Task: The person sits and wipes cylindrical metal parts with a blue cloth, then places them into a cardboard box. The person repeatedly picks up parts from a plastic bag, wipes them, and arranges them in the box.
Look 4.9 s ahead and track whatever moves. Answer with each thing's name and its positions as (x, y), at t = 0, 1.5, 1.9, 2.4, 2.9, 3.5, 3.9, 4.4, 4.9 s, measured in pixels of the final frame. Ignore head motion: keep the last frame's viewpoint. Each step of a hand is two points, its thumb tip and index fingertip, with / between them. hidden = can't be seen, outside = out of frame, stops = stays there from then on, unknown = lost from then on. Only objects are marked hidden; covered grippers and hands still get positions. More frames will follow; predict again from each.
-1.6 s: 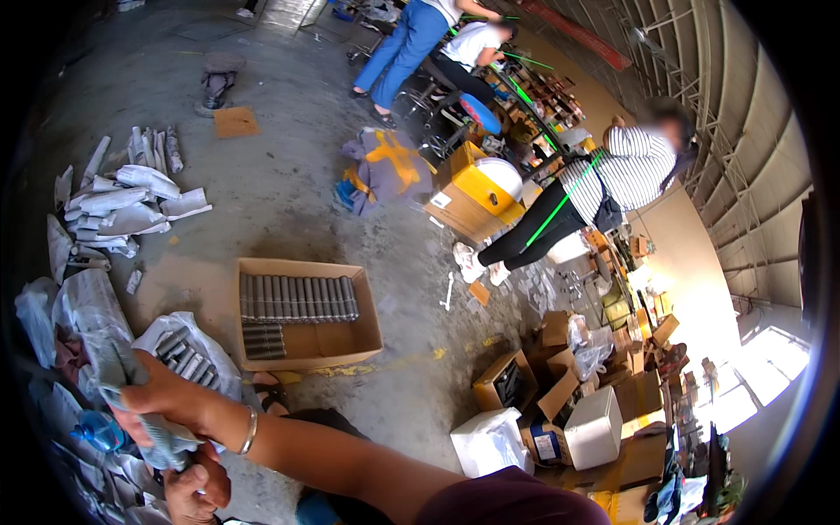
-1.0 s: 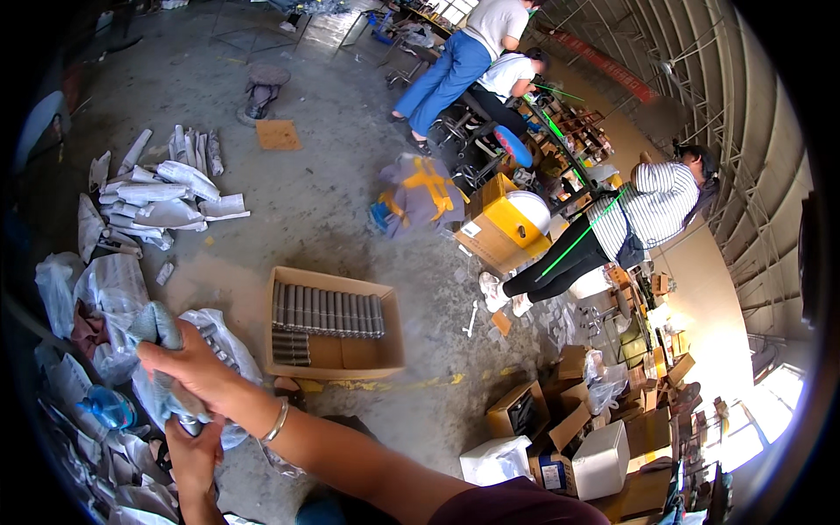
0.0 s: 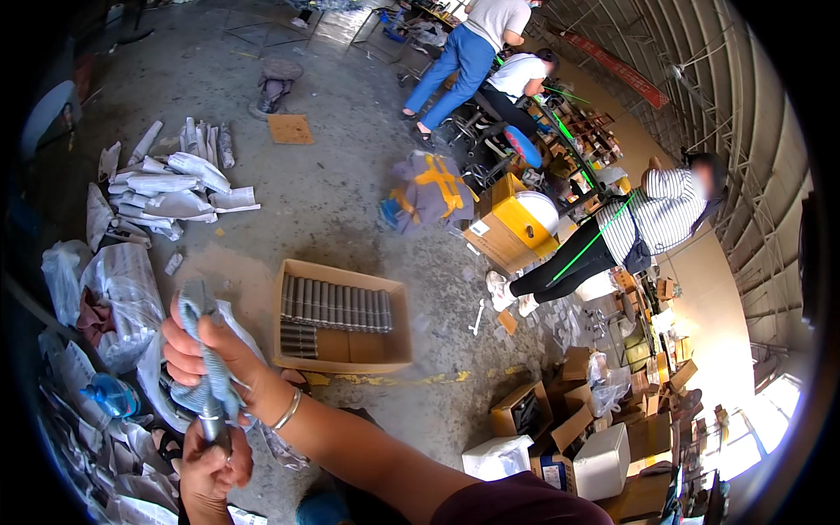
blue cloth: (203, 352) (220, 322) (209, 311) (191, 355) (180, 348) (171, 353) (197, 336) (191, 330) (194, 328)
silver metal tube: (210, 400) (220, 382) (208, 374) (204, 403) (192, 391) (190, 389) (206, 394) (198, 381) (194, 378)
left hand: (226, 446)/(238, 420) (199, 426)/(236, 443) (203, 421)/(230, 437) (231, 444)/(236, 427) (227, 420)/(218, 408) (236, 406)/(223, 399) (215, 435)/(229, 414) (218, 404)/(209, 396) (198, 398)/(183, 389)
right hand: (209, 325)/(188, 336) (229, 288)/(210, 300) (199, 282)/(198, 303) (180, 341)/(166, 340) (158, 341)/(158, 329) (153, 351)/(156, 307) (178, 317)/(175, 315) (172, 296)/(176, 300) (183, 294)/(184, 305)

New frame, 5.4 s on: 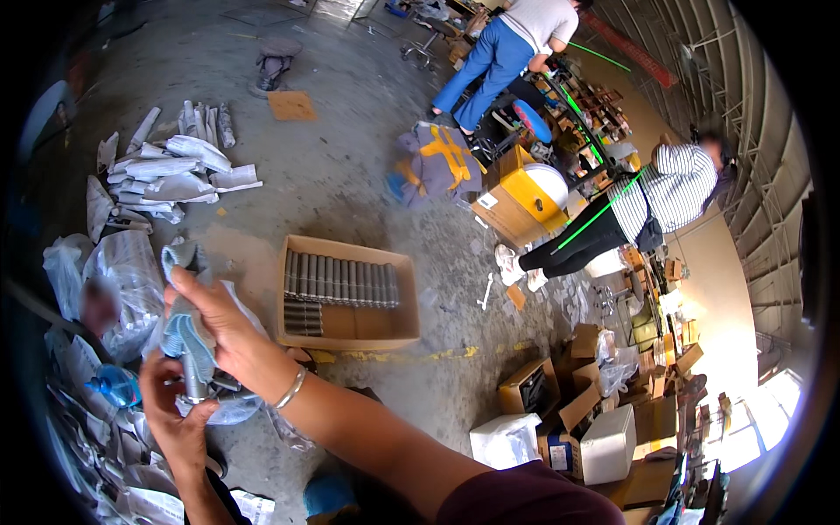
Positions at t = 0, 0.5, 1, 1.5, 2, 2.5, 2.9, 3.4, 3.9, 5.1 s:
blue cloth: (186, 322) (142, 341) (143, 412) (176, 376) (177, 352) (179, 327) (188, 329) (192, 325) (195, 327) (354, 316)
silver metal tube: (193, 367) (121, 337) (123, 420) (134, 376) (121, 381) (125, 355) (160, 337) (162, 330) (169, 329) (343, 315)
left hand: (216, 407)/(159, 351) (155, 409)/(118, 346) (101, 389)/(111, 358) (106, 377)/(110, 360) (91, 385)/(96, 366) (160, 386)/(142, 350) (192, 396)/(168, 356) (191, 397)/(164, 355) (193, 394)/(163, 355) (200, 403)/(185, 384)
right hand: (178, 269)/(171, 284) (142, 390)/(139, 358) (172, 445)/(152, 408) (183, 402)/(163, 365) (170, 373)/(162, 349) (163, 332)/(165, 325) (168, 320)/(170, 310) (170, 311)/(170, 300) (170, 309)/(169, 293) (345, 318)/(350, 299)

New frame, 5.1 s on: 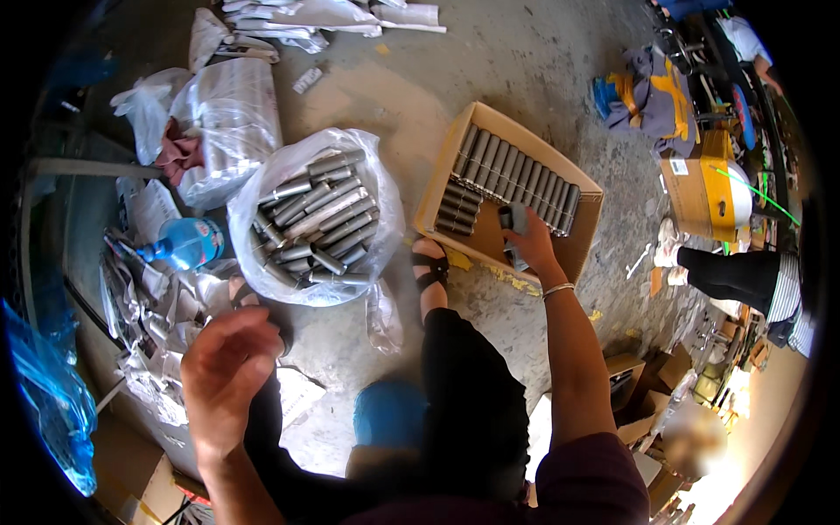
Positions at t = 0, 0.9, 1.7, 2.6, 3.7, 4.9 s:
blue cloth: (518, 234) (457, 228) (491, 240) (477, 235) (475, 206) (488, 197)
silver metal tube: (507, 226) (453, 228) (452, 234) (449, 232) (481, 156) (472, 157)
left hand: (274, 363)/(257, 317) (364, 373)/(336, 326) (331, 385)/(335, 341) (332, 391)/(334, 346) (338, 387)/(340, 338) (352, 384)/(349, 334)
right hand: (507, 231)/(522, 211) (464, 242)/(459, 225) (483, 247)/(487, 232) (470, 245)/(473, 228) (484, 184)/(478, 185) (497, 182)/(497, 178)

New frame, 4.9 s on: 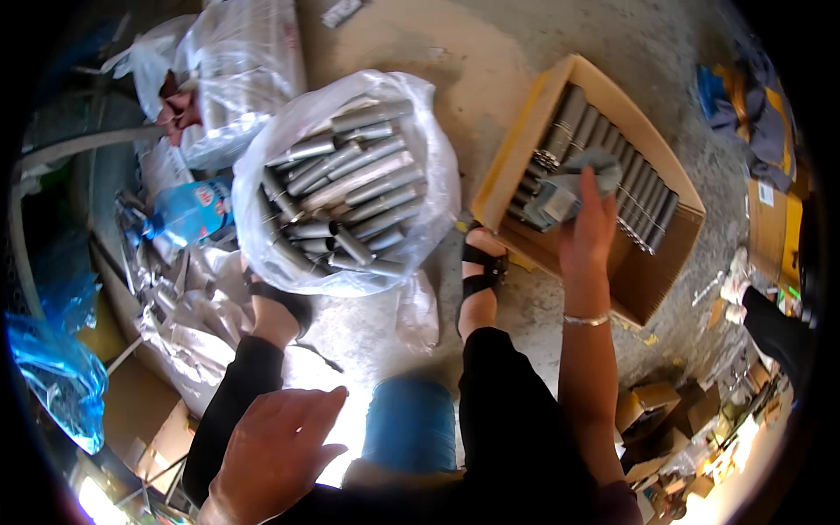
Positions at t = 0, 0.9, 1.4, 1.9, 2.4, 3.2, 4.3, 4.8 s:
blue cloth: (571, 188) (358, 119) (162, 512) hidden outside hidden hidden hidden
silver metal tube: (371, 117) (324, 144) (144, 461) (72, 454) (148, 519) outside outside outside
left hand: (343, 452)/(343, 397) (336, 486)/(335, 441) outside/(228, 492) outside/(148, 503) outside (347, 510)/(334, 468) outside unknown
right hand: (587, 170)/(585, 162) (372, 126)/(359, 106) (111, 497)/(89, 373) unknown

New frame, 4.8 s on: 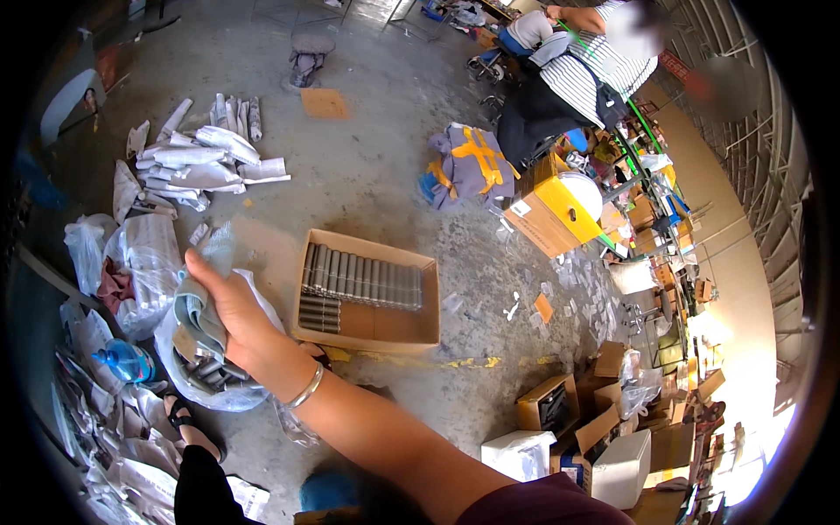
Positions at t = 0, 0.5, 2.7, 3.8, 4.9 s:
blue cloth: (205, 295) (197, 299) (177, 315) (157, 348) (153, 411)
silver metal tube: (203, 315) (192, 319) (178, 328) (155, 311) (121, 406)
left hand: (255, 425)/(240, 382) (209, 365)/(198, 363) unknown
right hand: (196, 253)/(188, 270) (188, 255)/(185, 275) (170, 263)/(163, 286) (141, 345)/(143, 331) (159, 436)/(153, 410)

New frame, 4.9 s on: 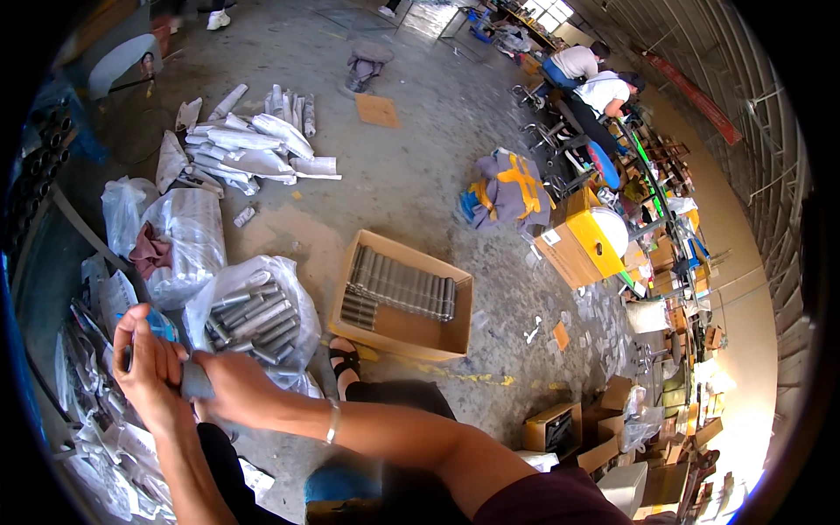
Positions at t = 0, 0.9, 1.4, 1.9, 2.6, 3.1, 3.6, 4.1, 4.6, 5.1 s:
blue cloth: (197, 378) (197, 379) (242, 445) (195, 379) (200, 392) (197, 393) (207, 368) (230, 329) (285, 306) (281, 335)
silver metal tube: (164, 367) (169, 371) (170, 408) (168, 374) (165, 379) (158, 376) (163, 337) (226, 367) (262, 324) (267, 353)
left hand: (140, 318)/(143, 300) (125, 316)/(137, 311) (140, 405)/(161, 341) (124, 321)/(133, 310) (133, 321)/(139, 304) (120, 330)/(133, 307) (151, 326)/(169, 308) (224, 352)/(233, 339) (262, 395)/(273, 391) (305, 407)/(305, 398)
right hand: (198, 404)/(197, 377) (203, 398)/(207, 369) (232, 473)/(214, 452) (200, 394)/(205, 369) (198, 429)/(201, 404) (199, 428)/(204, 407) (204, 396)/(207, 378) (227, 329)/(203, 328) (311, 308)/(240, 286) (280, 375)/(247, 352)

